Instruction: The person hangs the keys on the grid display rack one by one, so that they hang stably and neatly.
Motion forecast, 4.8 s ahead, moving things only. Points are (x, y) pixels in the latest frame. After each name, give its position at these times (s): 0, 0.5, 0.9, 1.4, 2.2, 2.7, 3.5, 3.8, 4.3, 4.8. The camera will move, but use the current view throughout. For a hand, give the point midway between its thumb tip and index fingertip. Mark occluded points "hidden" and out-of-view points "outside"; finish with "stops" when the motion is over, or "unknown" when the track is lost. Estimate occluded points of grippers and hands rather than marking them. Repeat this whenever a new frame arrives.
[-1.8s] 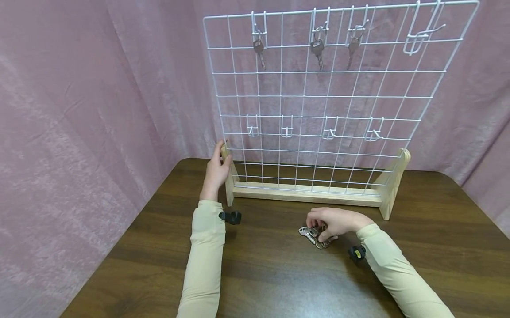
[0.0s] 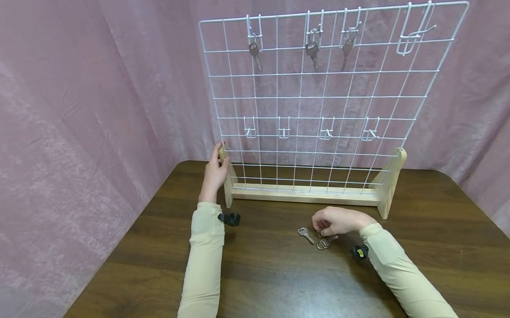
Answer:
large square-headed metal key on a ring: (321, 232) (326, 210) (332, 202) (352, 170) (383, 119) (415, 81) (435, 47) (433, 46) (406, 55) (406, 55)
right hand: (318, 231) (319, 212) (324, 198) (351, 163) (384, 104) (416, 55) (440, 20) (439, 21) (441, 25) (438, 44)

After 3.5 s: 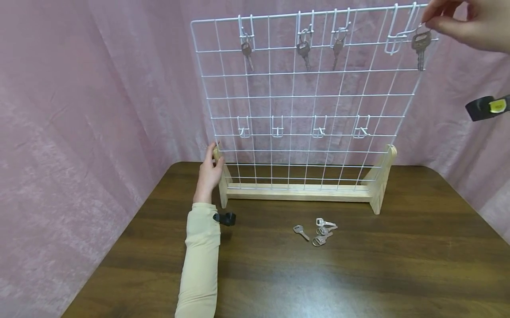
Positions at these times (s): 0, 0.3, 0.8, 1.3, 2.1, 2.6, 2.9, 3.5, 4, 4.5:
large square-headed metal key on a ring: (421, 47) (419, 46) (394, 55) stops
right hand: (425, 21) (424, 21) (427, 25) (424, 44) (399, 96) (374, 132) (356, 154) (327, 183) (316, 194) (308, 208)

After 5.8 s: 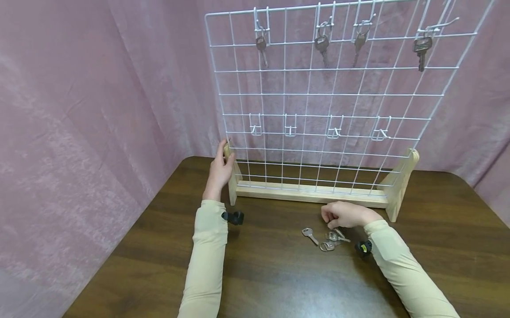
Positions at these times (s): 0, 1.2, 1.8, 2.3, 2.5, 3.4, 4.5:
small silver key on a ring: (337, 231) (336, 231) (339, 226) (339, 210) (333, 207) (318, 206) (287, 166)
right hand: (326, 224) (331, 222) (333, 216) (334, 203) (331, 197) (316, 198) (282, 154)

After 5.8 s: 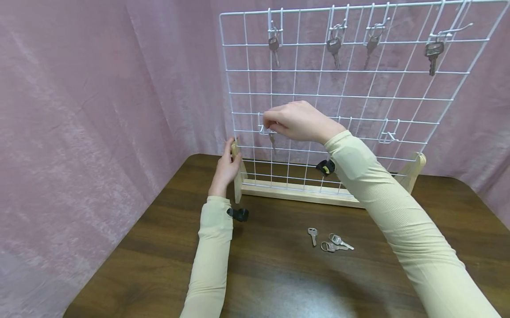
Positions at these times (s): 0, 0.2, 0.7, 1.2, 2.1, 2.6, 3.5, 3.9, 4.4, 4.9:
small silver key on a ring: (272, 139) (265, 142) (261, 140) stops
right hand: (267, 128) (261, 129) (254, 128) (259, 125) (272, 147) (286, 169) (303, 198) (305, 211) (307, 219) (308, 225)

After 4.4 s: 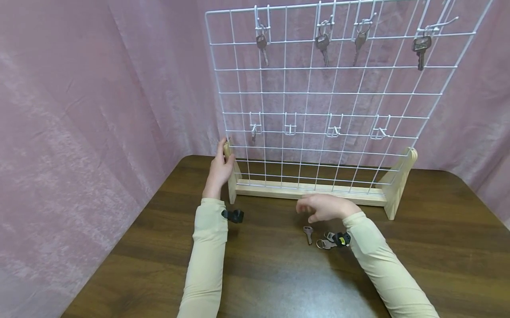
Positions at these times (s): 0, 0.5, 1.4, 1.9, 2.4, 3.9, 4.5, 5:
silver key with a rounded head: (308, 233) (308, 233) (306, 231) (299, 229) (303, 230) (311, 215) (304, 190) (306, 170)
right hand: (301, 217) (304, 223) (304, 221) (298, 220) (296, 222) (301, 210) (296, 184) (300, 166)

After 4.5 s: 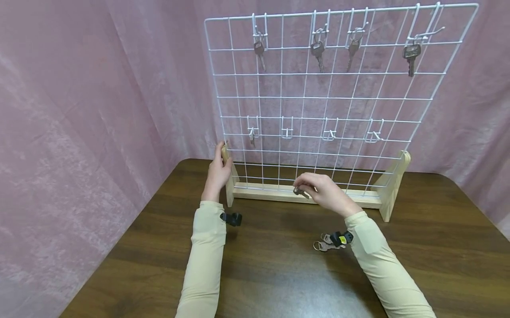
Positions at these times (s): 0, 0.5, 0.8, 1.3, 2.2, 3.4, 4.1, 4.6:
silver key with a rounded head: (301, 193) (303, 173) (303, 165) (303, 152) (287, 139) (288, 144) stops
right hand: (293, 187) (297, 169) (298, 160) (306, 150) (281, 132) (294, 138) (304, 210) (315, 240)

